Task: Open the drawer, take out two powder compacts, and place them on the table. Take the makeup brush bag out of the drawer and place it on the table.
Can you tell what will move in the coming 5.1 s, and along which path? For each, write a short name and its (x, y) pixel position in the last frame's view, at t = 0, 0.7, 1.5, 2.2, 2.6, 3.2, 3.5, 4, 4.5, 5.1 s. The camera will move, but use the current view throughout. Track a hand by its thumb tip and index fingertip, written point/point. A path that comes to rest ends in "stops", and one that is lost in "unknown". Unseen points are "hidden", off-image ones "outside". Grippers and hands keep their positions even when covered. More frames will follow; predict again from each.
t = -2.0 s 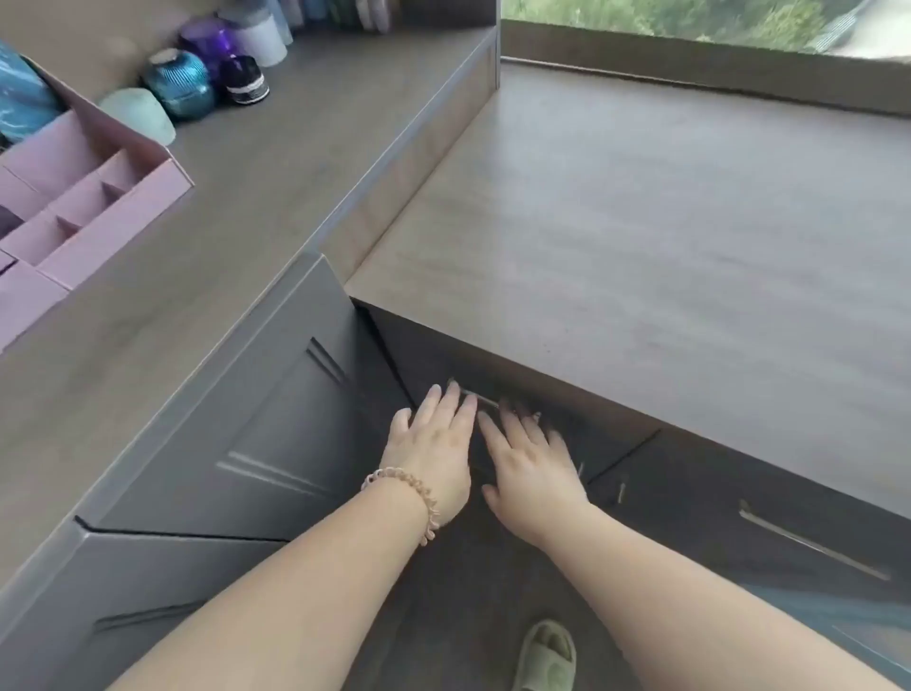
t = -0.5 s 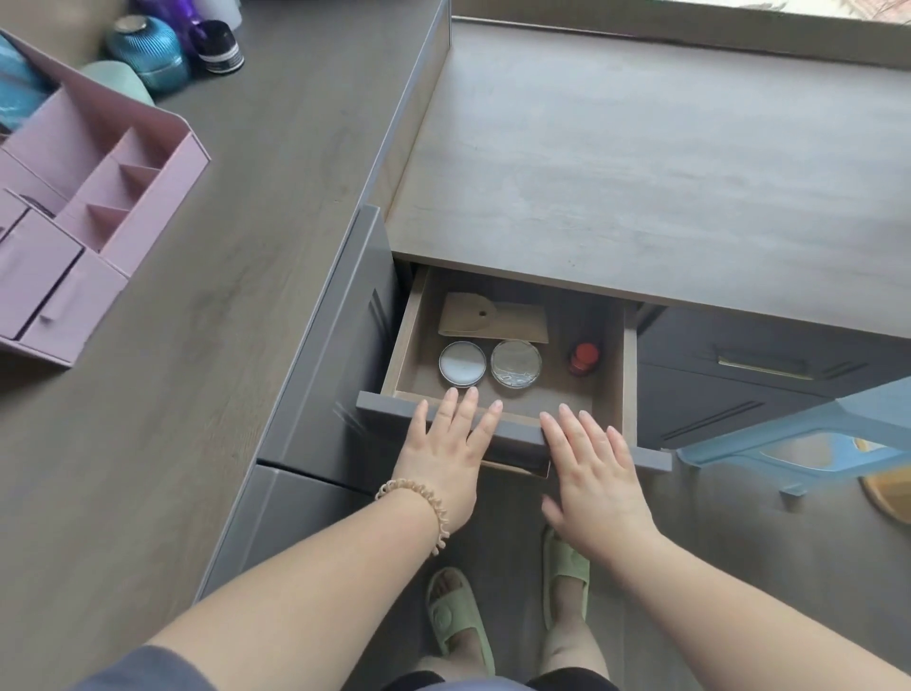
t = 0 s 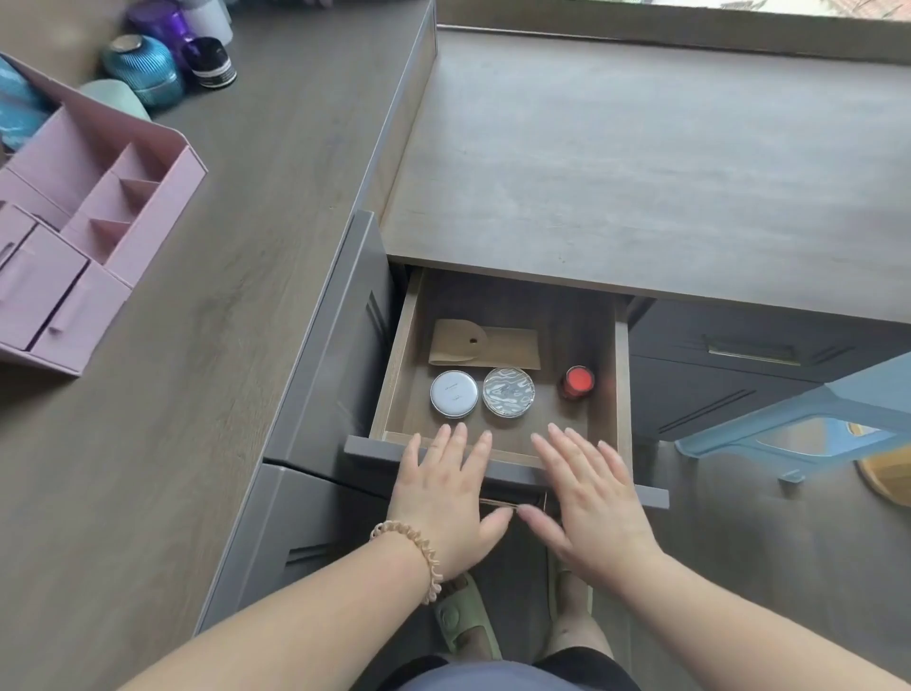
smooth white-silver round compact: (454, 393) (474, 351) (585, 289) outside outside outside outside outside stops
patterned silver round compact: (508, 392) (509, 347) (667, 303) outside outside outside outside outside stops
left hand: (509, 497)/(488, 419) (464, 408)/(466, 366) (566, 353)/(539, 287) outside outside outside outside (862, 252)/(824, 198) (500, 384)/(470, 343) (491, 393)/(475, 356)
right hand: (521, 505)/(539, 441) (497, 414)/(492, 367) (602, 381)/(621, 302) outside outside outside outside outside (540, 360)/(517, 337) (512, 357)/(492, 328)

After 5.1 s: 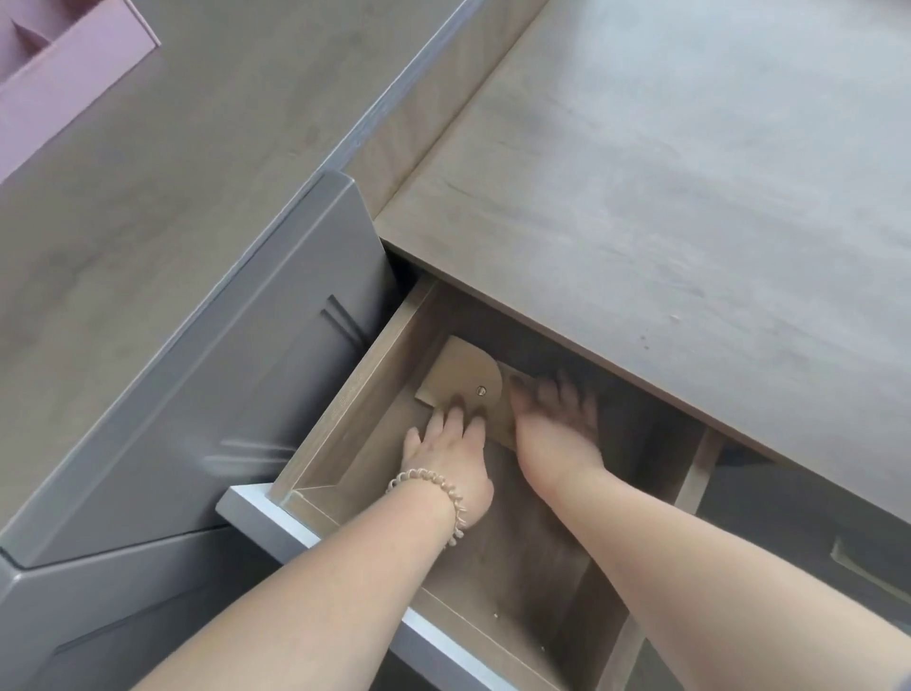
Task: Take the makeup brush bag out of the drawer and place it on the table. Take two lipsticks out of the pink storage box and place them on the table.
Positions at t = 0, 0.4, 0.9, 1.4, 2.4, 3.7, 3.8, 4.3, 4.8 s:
beige makeup brush bag: (487, 396) (465, 404) outside outside outside stops
left hand: (477, 468)/(480, 405) (492, 435)/(431, 382) outside unknown
right hand: (527, 428)/(517, 375) (504, 441)/(490, 411) outside unknown

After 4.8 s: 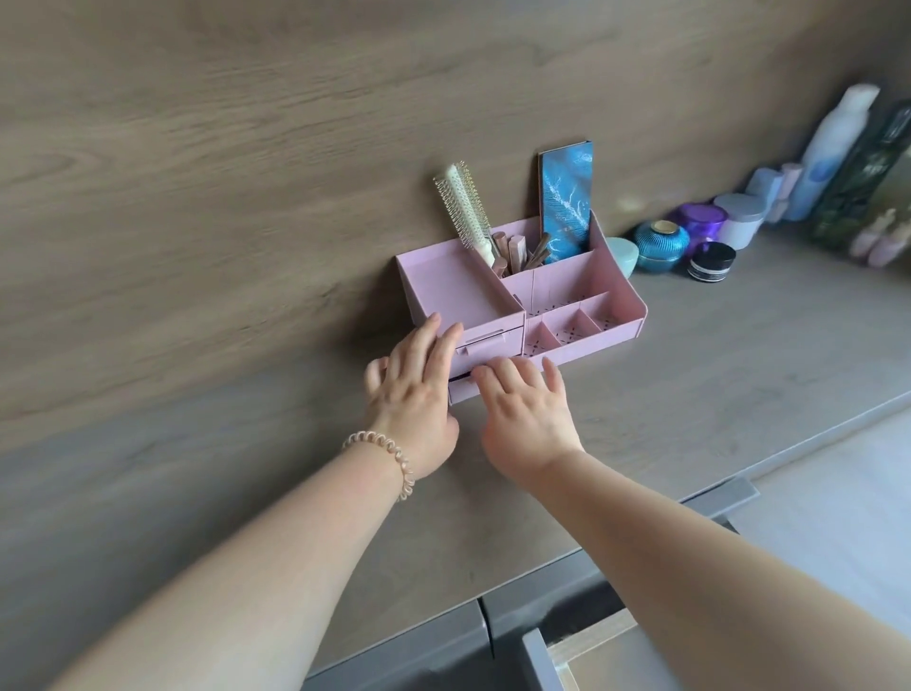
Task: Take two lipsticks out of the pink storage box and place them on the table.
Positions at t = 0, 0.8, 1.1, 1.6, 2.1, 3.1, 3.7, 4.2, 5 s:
small pink organizer drawer: (477, 385) (490, 402) (502, 422) (519, 432) stops
black-cased red lipstick: hidden (477, 423) (477, 423) (477, 423) (503, 419) (560, 364) hidden hidden hidden
black square lipstick cap: hidden (477, 404) (477, 404) (477, 404) (496, 406) (549, 356) hidden hidden hidden
slim pale pink lipstick: hidden (496, 391) (496, 391) (496, 391) (520, 399) (565, 414) hidden hidden hidden
left hand: (438, 419)/(453, 326) (460, 428)/(453, 322) (446, 423)/(453, 323) (506, 407)/(476, 363) (512, 441)/(482, 399) (539, 402)/(538, 344) outside unknown
right hand: (501, 429)/(486, 385) (529, 436)/(513, 424) (560, 461)/(540, 459) (526, 411)/(509, 389) (521, 405)/(506, 399) (552, 417)/(551, 417) outside unknown

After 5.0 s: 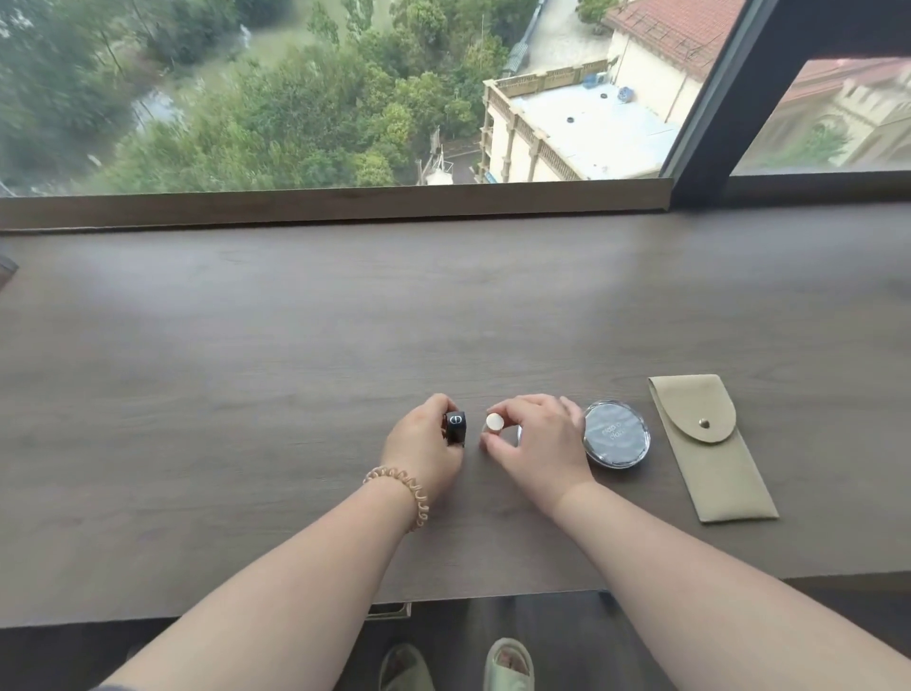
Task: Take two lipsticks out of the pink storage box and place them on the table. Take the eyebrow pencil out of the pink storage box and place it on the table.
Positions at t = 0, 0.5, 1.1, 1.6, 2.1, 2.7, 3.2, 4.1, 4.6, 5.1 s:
left hand: (457, 435)/(457, 425) (460, 449)/(458, 412) (31, 538)/outside unknown
right hand: (484, 429)/(487, 419) (477, 452)/(500, 376) (131, 519)/(120, 426) outside unknown

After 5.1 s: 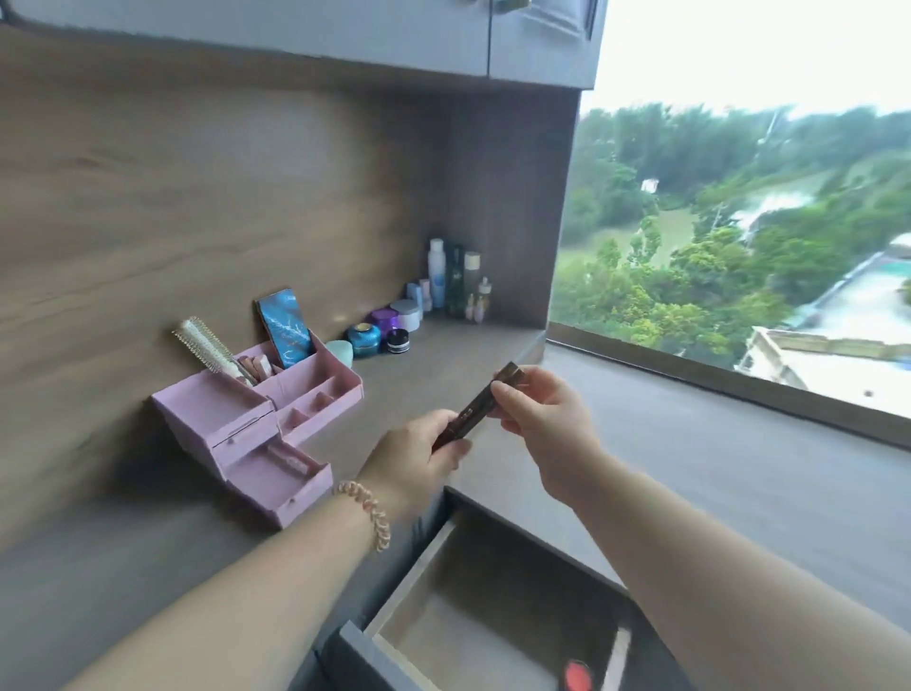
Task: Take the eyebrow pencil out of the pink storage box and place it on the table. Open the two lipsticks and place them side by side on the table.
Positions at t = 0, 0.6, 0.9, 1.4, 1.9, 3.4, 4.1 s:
brown eyebrow pencil: (475, 406) outside outside outside outside outside outside
brown eyebrow pencil: (480, 410) outside outside outside outside outside outside
left hand: (469, 435)/(470, 436) outside outside outside outside outside outside
right hand: (490, 389)/(492, 383) outside outside outside outside outside outside

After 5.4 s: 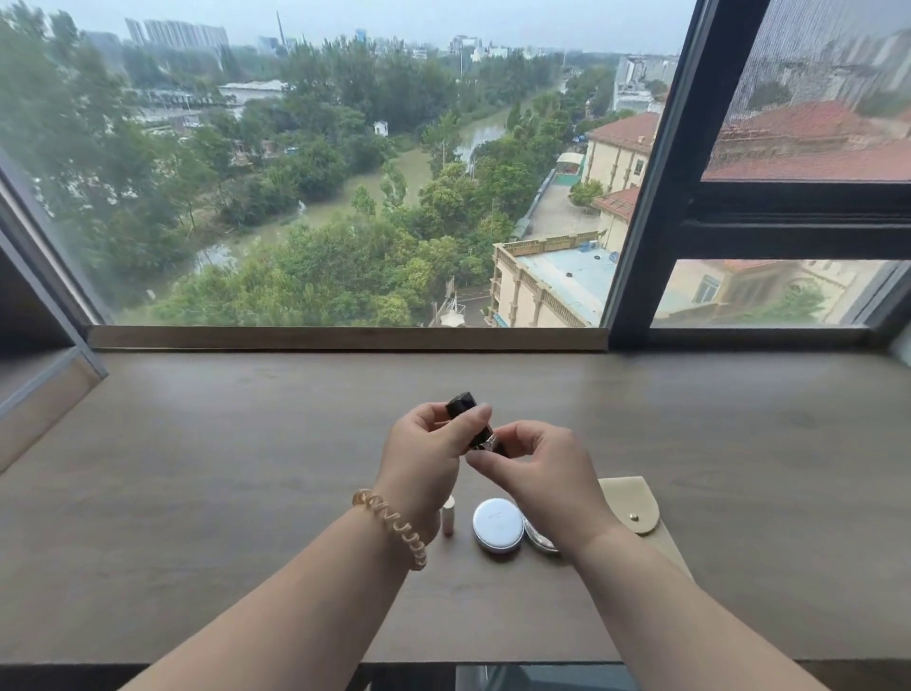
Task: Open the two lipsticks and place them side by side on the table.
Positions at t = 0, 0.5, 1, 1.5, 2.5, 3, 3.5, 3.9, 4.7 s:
black-cased red lipstick: (478, 432) (483, 433) (531, 449) (475, 434) (455, 452) (442, 494) (427, 499) (421, 512) (428, 517)
black square lipstick cap: (464, 410) (457, 409) (333, 397) (441, 438) (421, 445) (409, 491) (391, 508) (399, 518) (412, 533)
left hand: (486, 409)/(479, 416) (470, 394)/(468, 413) (332, 379)/(344, 377) (497, 440)/(483, 433) (474, 438)/(457, 447) (451, 502)/(444, 493) (406, 511)/(412, 487) (405, 514)/(407, 493) (421, 520)/(425, 492)
right hand: (463, 453)/(479, 453) (472, 446)/(482, 446) (523, 468)/(530, 454) (469, 455)/(467, 456) (441, 473)/(461, 428) (418, 521)/(426, 507) (410, 505)/(419, 495) (410, 514)/(417, 501) (416, 507)/(425, 506)

